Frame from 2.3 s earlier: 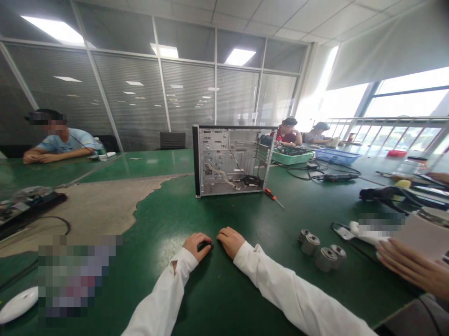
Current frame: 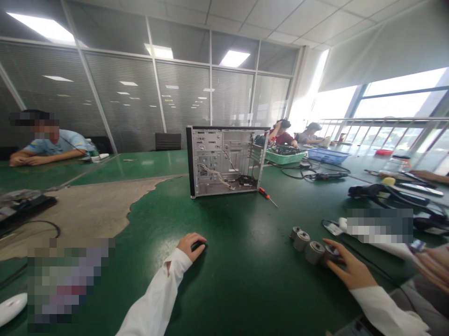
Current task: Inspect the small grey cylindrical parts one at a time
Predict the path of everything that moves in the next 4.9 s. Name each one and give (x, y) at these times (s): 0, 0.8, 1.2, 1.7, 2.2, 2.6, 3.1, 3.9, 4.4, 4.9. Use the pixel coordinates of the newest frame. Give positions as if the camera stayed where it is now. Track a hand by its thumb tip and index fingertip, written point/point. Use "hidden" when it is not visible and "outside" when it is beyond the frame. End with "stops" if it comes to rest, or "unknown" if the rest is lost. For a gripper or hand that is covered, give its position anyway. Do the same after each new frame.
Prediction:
grey metal cylinder: (330, 255) (267, 275) (198, 239) (201, 234) (202, 232) (204, 233) (200, 229) (202, 235) (202, 233) (204, 231)
left hand: (204, 246)/(206, 244) (203, 246)/(206, 243) (190, 245)/(195, 227) (200, 245)/(201, 231) (199, 241)/(202, 231) (199, 242)/(205, 234) (198, 235)/(189, 225) (197, 232)/(199, 233) (197, 231)/(198, 234) (202, 234)/(197, 233)
right hand: (330, 260)/(325, 243) (275, 287)/(263, 255) (205, 251)/(204, 224) (210, 244)/(203, 225) (210, 247)/(205, 223) (205, 248)/(206, 224) (206, 247)/(206, 226) (206, 244)/(204, 229) (207, 237)/(205, 229) (209, 236)/(206, 229)

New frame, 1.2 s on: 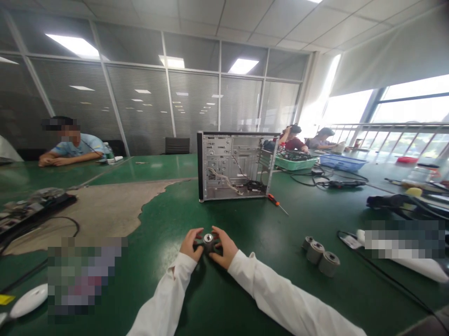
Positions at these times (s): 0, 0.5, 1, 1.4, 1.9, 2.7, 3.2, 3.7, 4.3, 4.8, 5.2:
grey metal cylinder: (208, 242) (210, 240) (210, 238) (212, 238) (207, 234) (210, 241) (211, 238) (212, 236) (212, 236) (212, 236) (209, 232)
left hand: (199, 248)/(204, 230) (209, 248)/(210, 234) (208, 244)/(211, 235) (208, 246)/(214, 237) (207, 238)/(198, 228) (206, 235)/(207, 237) (206, 234)/(206, 238) (210, 238)/(206, 236) (210, 239)/(207, 236) (211, 242)/(208, 234) (207, 235)/(204, 227)
right hand: (214, 255)/(213, 227) (218, 248)/(212, 228) (218, 251)/(214, 226) (214, 252)/(215, 227) (215, 250)/(214, 229) (215, 248)/(213, 232) (216, 241)/(214, 233) (217, 239)/(215, 233) (217, 238)/(216, 232) (218, 239)/(216, 230) (220, 233)/(217, 229)

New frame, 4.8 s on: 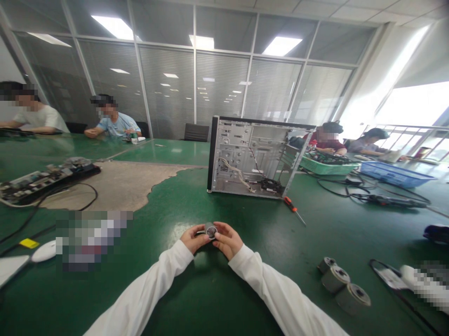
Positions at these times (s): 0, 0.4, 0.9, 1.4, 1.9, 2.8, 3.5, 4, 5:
grey metal cylinder: (210, 231) (207, 226) (204, 222) (201, 223) (202, 222) (214, 233) (219, 239) (217, 240) (212, 234)
left hand: (208, 237)/(207, 227) (205, 228)/(205, 219) (196, 221)/(206, 223) (192, 218)/(203, 220) (192, 218)/(202, 218) (217, 248)/(211, 223) (220, 249)/(225, 245) (216, 251)/(220, 233) (211, 247)/(212, 224)

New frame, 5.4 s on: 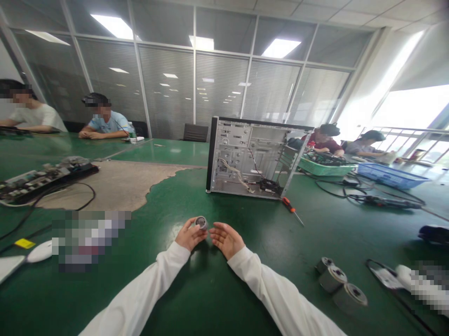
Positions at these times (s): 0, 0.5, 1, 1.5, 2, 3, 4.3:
grey metal cylinder: (201, 223) (196, 221) (199, 225) (202, 229) (205, 230) (204, 231) (207, 233)
left hand: (201, 226)/(199, 220) (189, 217)/(197, 220) (203, 233)/(199, 218) (200, 237)/(205, 223) (206, 237)/(205, 218) (207, 239)/(206, 229) (209, 242)/(209, 229)
right hand: (224, 225)/(217, 225) (223, 225)/(216, 226) (223, 225)/(216, 225) (219, 228)/(216, 226) (216, 231)/(215, 229) (213, 235)/(214, 231) (217, 235)/(215, 230)

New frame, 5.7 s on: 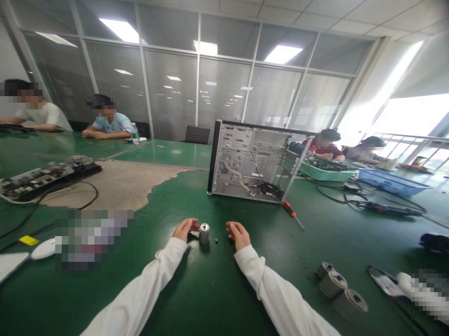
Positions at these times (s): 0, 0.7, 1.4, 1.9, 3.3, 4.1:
grey metal cylinder: (204, 234) (204, 234) (208, 234) (236, 269) (353, 289) (353, 289)
left hand: (192, 219)/(197, 221) (197, 237)/(203, 225) (206, 244)/(209, 228) (218, 258)/(217, 230) (209, 243)/(216, 230) (202, 241)/(210, 227)
right hand: (231, 224)/(228, 224) (223, 231)/(221, 228) (213, 247)/(212, 230) (234, 268)/(234, 249) (375, 295)/(379, 285) (222, 252)/(217, 255)

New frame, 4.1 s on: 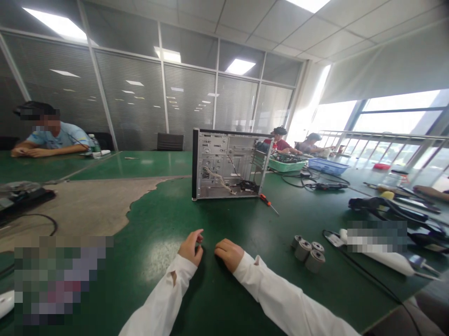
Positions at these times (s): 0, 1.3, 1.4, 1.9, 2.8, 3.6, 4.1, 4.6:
grey metal cylinder: (315, 260) (315, 260) (315, 260) (315, 260) (313, 272) (204, 239) stops
right hand: (219, 251)/(213, 257) (322, 243)/(318, 241) (320, 244)/(316, 242) (324, 257)/(321, 247) (313, 276)/(314, 261) (208, 250)/(206, 230) (215, 248)/(211, 229) (215, 247)/(211, 230)

